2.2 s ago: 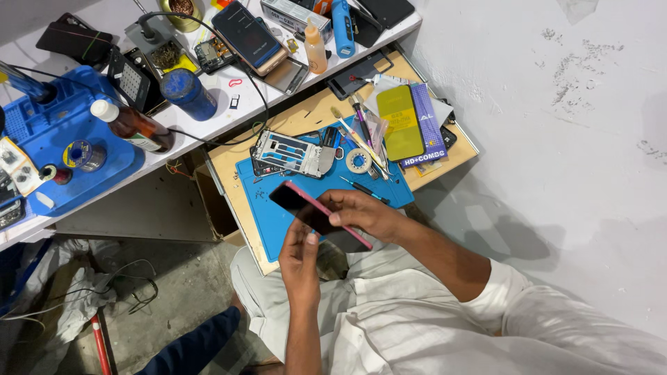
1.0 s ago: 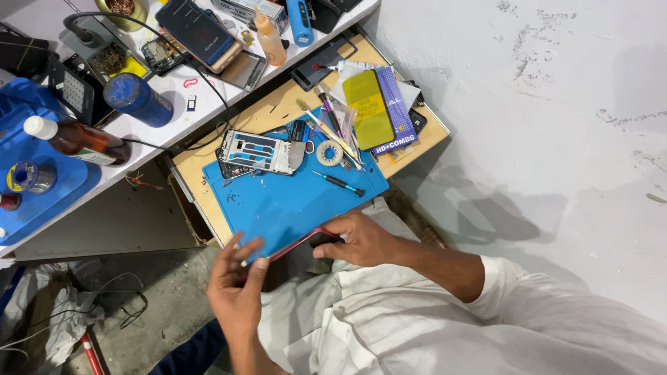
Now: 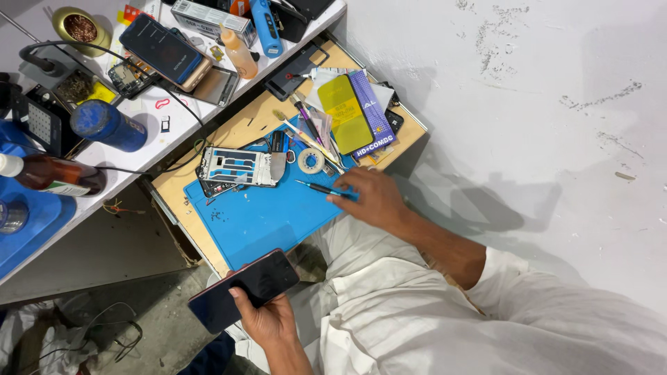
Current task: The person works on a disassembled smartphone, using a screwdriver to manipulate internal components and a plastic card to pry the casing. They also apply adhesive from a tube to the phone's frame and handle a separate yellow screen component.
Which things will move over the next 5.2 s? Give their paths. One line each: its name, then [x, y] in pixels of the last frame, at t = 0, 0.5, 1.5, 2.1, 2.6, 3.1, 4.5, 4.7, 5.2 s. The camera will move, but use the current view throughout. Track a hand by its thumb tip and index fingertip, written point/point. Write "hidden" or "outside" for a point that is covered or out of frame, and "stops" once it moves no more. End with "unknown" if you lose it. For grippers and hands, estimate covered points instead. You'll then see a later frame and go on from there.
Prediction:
pink-edged smartphone: [244, 291] [248, 289] [231, 287] [233, 307] [232, 322] [233, 321] [229, 317] stops
thin pry card with blue-black end: [277, 156] [275, 148] [309, 216] [356, 238] [342, 251] [340, 264] [338, 236] [328, 230] [329, 243]
left hand: [231, 292]/[236, 270] [237, 289]/[240, 271] [221, 288]/[222, 266] [235, 315]/[224, 294] [245, 321]/[229, 302] [246, 322]/[233, 302] [237, 318]/[224, 299] stops
right hand: [331, 201]/[339, 189] [290, 164]/[269, 151] [331, 217]/[329, 220] [320, 263]/[319, 252] [303, 278]/[298, 267] [302, 279]/[300, 270] [305, 264]/[300, 258] [301, 270]/[296, 258] [298, 274]/[293, 262]

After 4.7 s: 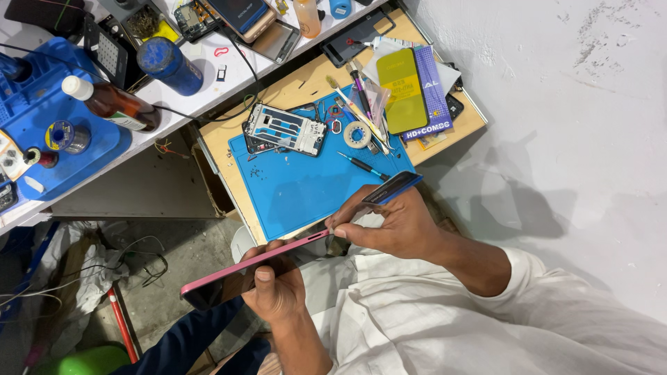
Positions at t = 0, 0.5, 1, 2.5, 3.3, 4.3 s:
pink-edged smartphone: [256, 268] [256, 271] [261, 279] [262, 290] [259, 303] [261, 301]
thin pry card with blue-black end: [377, 200] [375, 213] [381, 245] [356, 298] [362, 303] [381, 316]
left hand: [264, 271]/[254, 251] [267, 270]/[256, 252] [270, 277]/[261, 259] [284, 275]/[272, 259] [280, 286]/[267, 271] [281, 292]/[270, 273]
right hand: [341, 234]/[338, 222] [336, 238]/[334, 225] [336, 245]/[336, 237] [323, 256]/[325, 249] [323, 263]/[324, 258] [327, 272]/[333, 269]

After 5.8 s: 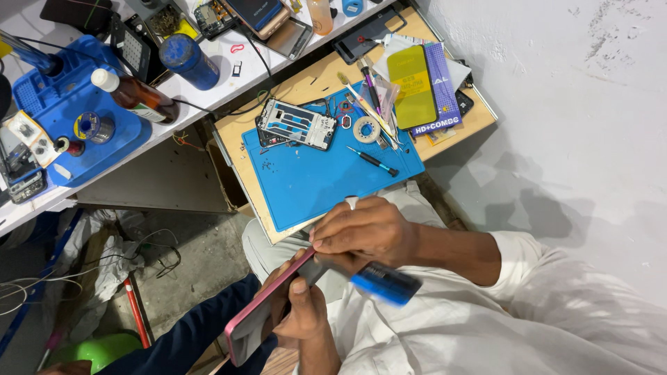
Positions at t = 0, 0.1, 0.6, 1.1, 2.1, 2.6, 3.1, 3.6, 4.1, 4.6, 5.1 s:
pink-edged smartphone: [272, 304] [270, 303] [266, 287] [266, 287] [278, 284] [284, 283] [277, 281] [268, 203] [282, 185] [284, 193] [284, 199]
thin pry card with blue-black end: [368, 276] [372, 277] [354, 219] [360, 301] [346, 301] [349, 226] [329, 246] [297, 208] [311, 171] [326, 159] [374, 119]
left hand: [298, 280]/[283, 269] [298, 279]/[285, 267] [275, 277]/[280, 265] [287, 278]/[293, 260] [290, 279]/[288, 259] [287, 281]/[286, 259] [285, 276]/[274, 258] [269, 194]/[266, 185] [269, 178]/[269, 171] [264, 191]/[265, 180] [256, 201]/[255, 187]
right hand: [319, 258]/[319, 250] [316, 256]/[320, 250] [329, 260]/[329, 254] [324, 260]/[321, 254] [314, 253]/[316, 251] [314, 264]/[316, 253] [304, 265]/[303, 253] [298, 197]/[289, 185] [293, 172]/[296, 165] [300, 178]/[303, 173] [386, 144]/[393, 109]

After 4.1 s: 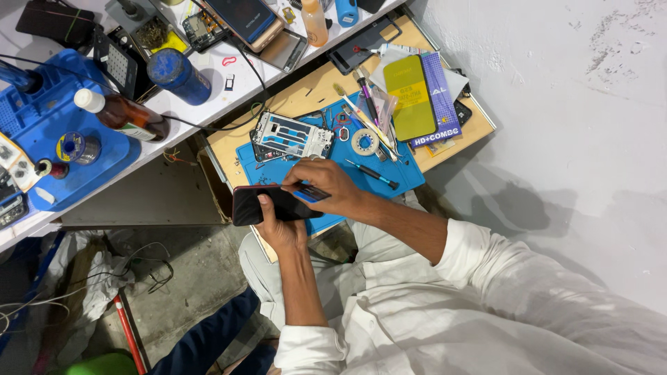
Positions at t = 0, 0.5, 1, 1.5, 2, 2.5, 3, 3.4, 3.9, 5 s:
pink-edged smartphone: [275, 204] [278, 212] [279, 220] [288, 224] [292, 226] [308, 233] [319, 247] [327, 257] [270, 257] [279, 250]
thin pry card with blue-black end: [305, 192] [322, 180] [368, 134] [364, 138] stops
left hand: [262, 198]/[261, 190] [257, 212]/[257, 200] [249, 224]/[248, 209] [268, 210]/[268, 201] [280, 210]/[273, 196] [304, 219]/[293, 203] [329, 235]/[313, 219] [336, 246]/[323, 226] [207, 239]/[273, 210] [256, 207]/[284, 198]
right hand: [287, 193]/[290, 186] [294, 200]/[298, 194] [381, 159]/[386, 123] [344, 233]/[325, 205] [347, 243]/[329, 215] [334, 234]/[321, 197] [331, 240]/[312, 218] [338, 236]/[327, 226] [332, 249]/[321, 239] [345, 242]/[338, 233]

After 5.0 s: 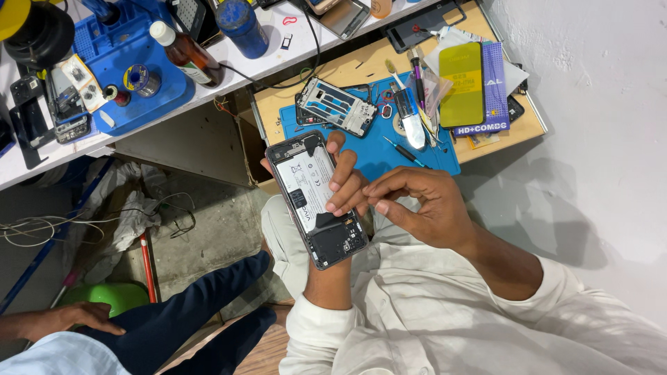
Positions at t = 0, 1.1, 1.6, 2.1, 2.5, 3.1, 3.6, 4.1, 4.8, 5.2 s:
pink-edged smartphone: [317, 200] [325, 191] [313, 190] [268, 205] [268, 198] [280, 193] [286, 192] [291, 183] [295, 164] [295, 167]
black and teal screwdriver: [407, 154] [407, 154] [407, 154] [411, 151] [420, 170] [361, 213] [353, 225] [341, 189] [345, 162] [342, 161]
left hand: [303, 154]/[331, 151] [272, 153]/[342, 146] [265, 193]/[322, 156] [226, 225]/[260, 165] [227, 225]/[256, 154] [246, 213]/[271, 150] [254, 209]/[277, 153] [264, 193]/[281, 149] [271, 174]/[281, 137] [271, 175]/[281, 138]
right hand: [381, 206]/[375, 196] [350, 264]/[329, 228] [355, 247]/[341, 219] [420, 167]/[430, 162] [433, 166]/[466, 130] [359, 227]/[379, 207] [343, 250]/[369, 223] [340, 204]/[339, 189] [341, 170]/[350, 155] [338, 175]/[348, 154]

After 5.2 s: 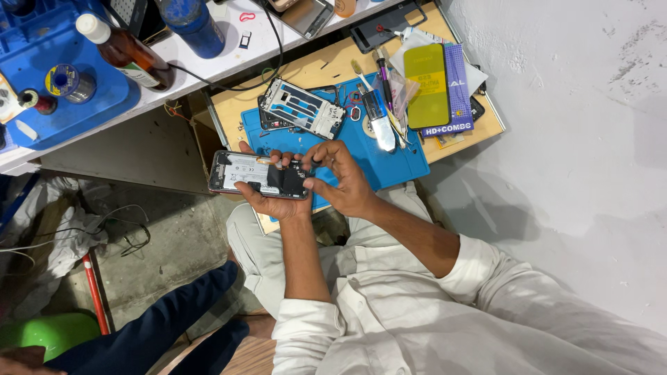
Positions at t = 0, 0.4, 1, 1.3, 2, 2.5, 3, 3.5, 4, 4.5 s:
pink-edged smartphone: [260, 175] [260, 175] [259, 175] [259, 176] [263, 175] [265, 176] [235, 211] [232, 227] [247, 216] [262, 208]
black and teal screwdriver: [311, 169] [311, 166] [316, 162] [316, 190] [310, 193] [310, 196] [286, 141] [259, 140] [319, 103] [427, 74]
left hand: [234, 186]/[242, 144] [233, 186]/[241, 144] [235, 187]/[243, 144] [236, 186]/[243, 145] [247, 184]/[247, 145] [248, 182]/[250, 145] [211, 226]/[214, 181] [207, 243]/[210, 197] [215, 243]/[234, 184] [226, 232]/[258, 176]
right hand: [307, 183]/[317, 161] [315, 175]/[315, 156] [316, 172]/[324, 144] [314, 200]/[313, 192] [313, 209]/[312, 193] [311, 209]/[316, 193] [295, 149]/[292, 138] [268, 141]/[267, 137] [312, 118]/[315, 105] [419, 85]/[430, 67]

